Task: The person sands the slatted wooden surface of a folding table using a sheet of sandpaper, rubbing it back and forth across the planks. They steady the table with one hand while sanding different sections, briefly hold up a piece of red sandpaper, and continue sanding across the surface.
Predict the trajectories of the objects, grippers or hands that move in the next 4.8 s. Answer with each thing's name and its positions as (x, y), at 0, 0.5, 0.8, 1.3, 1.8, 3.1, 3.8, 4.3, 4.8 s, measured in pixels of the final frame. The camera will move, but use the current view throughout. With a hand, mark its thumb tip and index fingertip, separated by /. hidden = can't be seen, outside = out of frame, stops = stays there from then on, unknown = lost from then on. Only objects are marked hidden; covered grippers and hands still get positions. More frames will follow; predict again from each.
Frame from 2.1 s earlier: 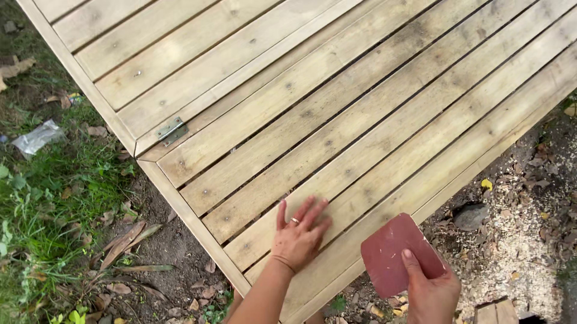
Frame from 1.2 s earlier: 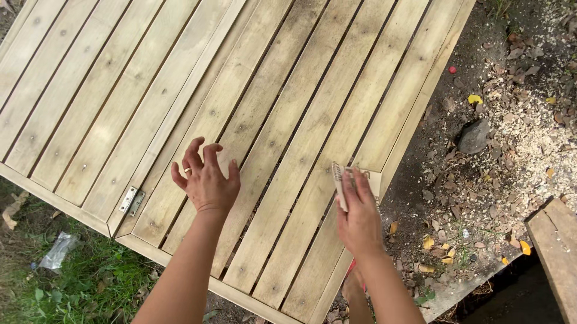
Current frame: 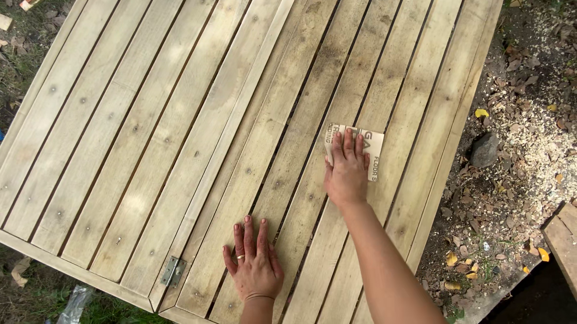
red sandpaper sheet with printed beige backing: (352, 153) (320, 150) (322, 243) (291, 220) (302, 153) (288, 135) (260, 270) (290, 299) (314, 270)
left hand: (267, 247)/(262, 220) (269, 249)/(264, 222) (271, 246)/(253, 220) (245, 251)/(224, 227) (226, 254)/(211, 230) (220, 264)/(191, 245) (218, 263)/(196, 239) (219, 257)/(207, 235) (217, 258)/(204, 236)
right hand: (327, 161)/(335, 134) (297, 163)/(298, 135) (309, 263)/(297, 228) (276, 244)/(265, 208) (276, 163)/(277, 134) (276, 160)/(260, 138) (255, 291)/(225, 276) outside/(257, 300) (306, 288)/(283, 267)

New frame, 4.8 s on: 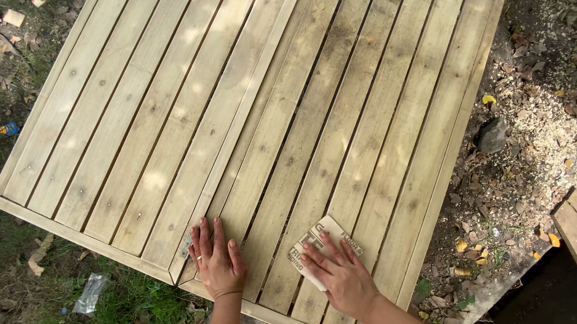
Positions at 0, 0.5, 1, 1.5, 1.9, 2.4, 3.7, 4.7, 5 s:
red sandpaper sheet with printed beige backing: (325, 251) (319, 284) (339, 268) (378, 169) (429, 144) (393, 210) (235, 185) (291, 55) (270, 105)
left hand: (231, 239)/(217, 219) (231, 235)/(216, 215) (232, 238)/(214, 216) (303, 266)/(288, 243) (319, 224)/(302, 201) (316, 224)/(302, 202) (257, 182)/(236, 161) (306, 68)/(307, 34) (286, 113)/(277, 83)
right hand: (317, 269)/(295, 248) (303, 303)/(285, 288) (321, 286)/(306, 261) (357, 184)/(351, 154) (406, 162)/(398, 137) (400, 225)/(373, 219) (344, 83)/(349, 60) (354, 110)/(357, 87) (353, 111)/(355, 89)

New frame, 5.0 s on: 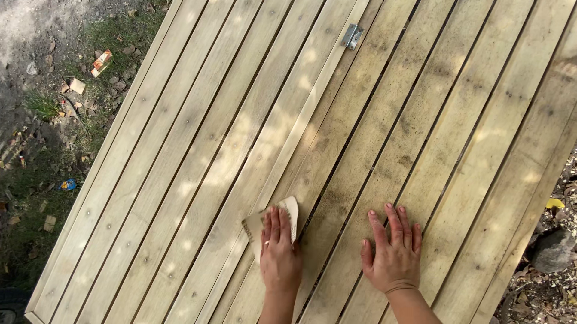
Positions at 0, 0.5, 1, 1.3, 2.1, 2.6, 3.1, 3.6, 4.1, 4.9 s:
red sandpaper sheet with printed beige backing: (272, 229) (315, 142) (290, 187) (303, 167) (285, 252) (280, 247) (279, 247) (292, 238) (300, 221) (313, 160)
left hand: (290, 236)/(281, 205) (327, 142)/(319, 115) (309, 194)/(306, 164) (316, 184)/(319, 155) (299, 264)/(300, 229) (290, 256)/(294, 223) (287, 258)/(297, 224) (313, 248)/(308, 217) (312, 236)/(316, 204) (324, 181)/(334, 145)

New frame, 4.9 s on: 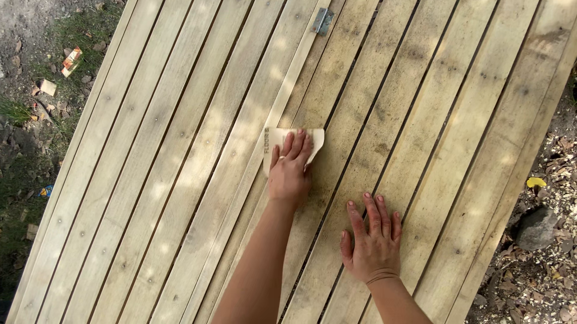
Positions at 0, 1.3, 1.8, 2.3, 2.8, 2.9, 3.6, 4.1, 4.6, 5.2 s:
red sandpaper sheet with printed beige backing: (292, 151) (261, 253) (254, 323) (331, 148) (271, 311) (292, 240) (273, 252) (272, 266) (268, 262) (291, 198)
left hand: (304, 172)/(312, 135) (265, 276)/(276, 238) (279, 320)/(274, 292) (346, 159)/(352, 133) (289, 307)/(286, 282) (302, 260)/(306, 223) (282, 281)/(285, 237) (278, 290)/(286, 241) (274, 291)/(283, 243) (299, 226)/(304, 190)
right hand: (346, 232)/(350, 203) (345, 227)/(349, 199) (363, 215)/(369, 190) (378, 230)/(389, 203) (378, 231)/(388, 204) (378, 232)/(389, 205) (373, 237)/(383, 209) (373, 240)/(382, 211) (376, 238)/(387, 210) (377, 236)/(387, 207)

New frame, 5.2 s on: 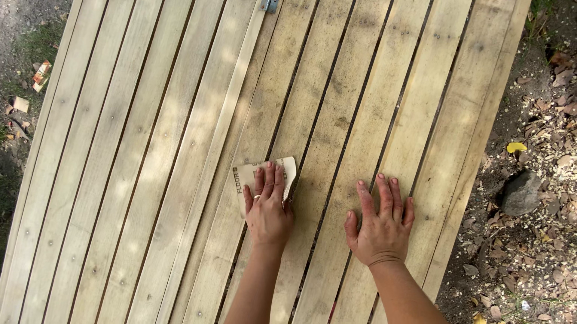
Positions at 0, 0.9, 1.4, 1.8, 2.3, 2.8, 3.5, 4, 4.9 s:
red sandpaper sheet with printed beige backing: (265, 184) (274, 188) (290, 190) (263, 224) outside (239, 284) (285, 264) (316, 307) (347, 134)
left hand: (276, 212)/(277, 175) (290, 209)/(284, 175) (305, 214)/(299, 180) (278, 237)/(274, 202) (253, 303)/(242, 283) (250, 302)/(251, 265) (287, 287)/(295, 249) (291, 305)/(297, 287) (263, 242)/(243, 219)
right hand: (353, 213)/(360, 183) (350, 212)/(358, 181) (354, 207)/(361, 177) (353, 205)/(361, 177) (352, 205)/(360, 176) (351, 202)/(358, 174) (387, 228)/(403, 206) outside/(319, 285) (310, 142)/(326, 104)

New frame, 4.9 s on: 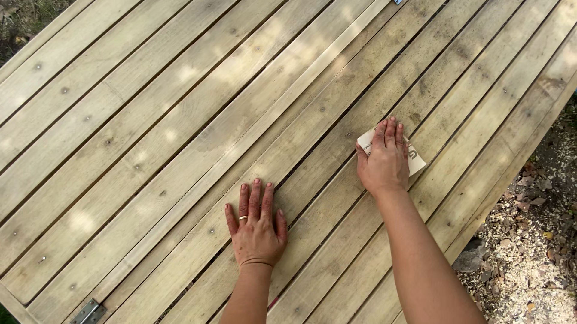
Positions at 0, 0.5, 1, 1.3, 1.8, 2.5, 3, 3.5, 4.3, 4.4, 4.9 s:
red sandpaper sheet with printed beige backing: (390, 152) (373, 173) (371, 169) (343, 218) (385, 201) (363, 211) (358, 221) (370, 222) (346, 276) (377, 230) (368, 223)
left hand: (278, 212)/(269, 183) (280, 217)/(272, 187) (270, 222)/(273, 185) (263, 224)/(269, 188) (293, 215)/(276, 182) (283, 221)/(273, 192) (282, 223)/(273, 193) (284, 226)/(273, 197) (283, 225)/(272, 196) (281, 226)/(270, 197) (278, 228)/(266, 198)
right hand: (356, 145)/(383, 121) (346, 178)/(364, 150) (343, 176)/(357, 148) (324, 234)/(320, 197) (365, 211)/(372, 182) (339, 220)/(350, 186) (335, 231)/(343, 197) (356, 218)/(365, 191) (325, 279)/(336, 237) (349, 231)/(367, 198) (341, 228)/(355, 200)

